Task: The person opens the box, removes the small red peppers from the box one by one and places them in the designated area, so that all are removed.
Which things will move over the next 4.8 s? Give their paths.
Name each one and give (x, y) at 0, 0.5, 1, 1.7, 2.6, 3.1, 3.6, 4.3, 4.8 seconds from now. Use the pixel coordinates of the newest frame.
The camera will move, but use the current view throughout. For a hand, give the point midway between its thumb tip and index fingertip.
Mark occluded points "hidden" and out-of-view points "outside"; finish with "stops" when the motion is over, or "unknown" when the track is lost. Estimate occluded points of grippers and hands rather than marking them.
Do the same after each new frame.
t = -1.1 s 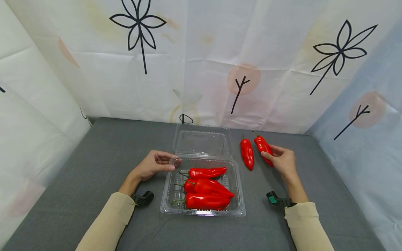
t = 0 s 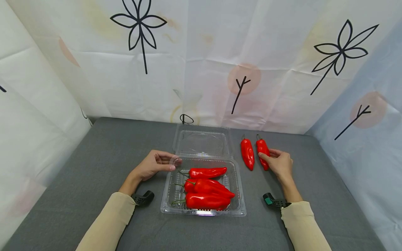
right hand: (266, 152) (265, 151) (267, 151) (268, 146) (251, 148) (242, 152) (232, 158) (216, 173) (210, 184)

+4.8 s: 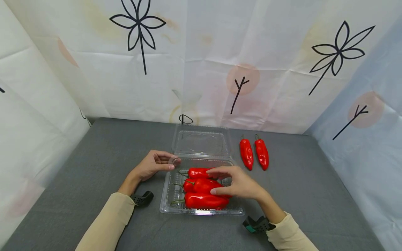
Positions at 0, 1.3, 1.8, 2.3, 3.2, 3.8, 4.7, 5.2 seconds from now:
red pepper: (210, 186) (211, 187) (211, 188) (211, 185) (213, 180) (218, 169) (244, 153) (255, 148)
right hand: (209, 183) (207, 185) (208, 186) (207, 182) (207, 185) (214, 171) (242, 151) (254, 145)

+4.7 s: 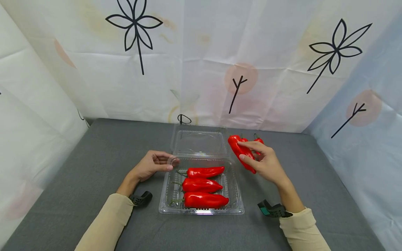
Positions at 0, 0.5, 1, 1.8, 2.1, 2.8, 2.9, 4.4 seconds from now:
red pepper: (242, 152) (254, 147) (265, 144) (277, 147) (278, 150) stops
right hand: (240, 150) (252, 145) (264, 141) (277, 143) (277, 146) (277, 150) stops

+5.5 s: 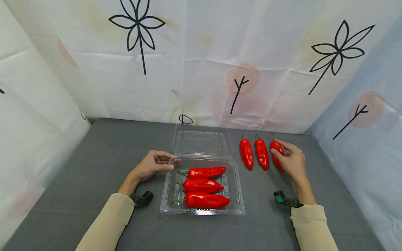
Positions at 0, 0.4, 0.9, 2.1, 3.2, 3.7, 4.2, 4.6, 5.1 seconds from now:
right hand: (275, 145) (267, 145) (255, 148) (223, 170) (202, 198) (200, 204) (200, 200) stops

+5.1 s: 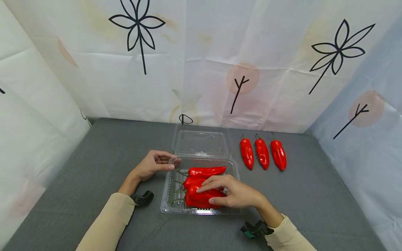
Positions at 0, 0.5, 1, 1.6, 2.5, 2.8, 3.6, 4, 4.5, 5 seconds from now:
red pepper: (208, 195) (212, 186) (223, 175) (246, 168) (274, 162) (282, 157) (297, 151) (295, 155) stops
right hand: (202, 197) (208, 189) (221, 178) (246, 169) (273, 160) (281, 155) (296, 146) (295, 148) stops

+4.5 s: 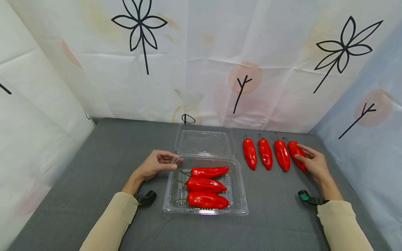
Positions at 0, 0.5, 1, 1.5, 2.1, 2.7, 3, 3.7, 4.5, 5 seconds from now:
right hand: (297, 150) (298, 149) (298, 148) (298, 148) (301, 147) (297, 145) (288, 143) (268, 142) (252, 149) (228, 166)

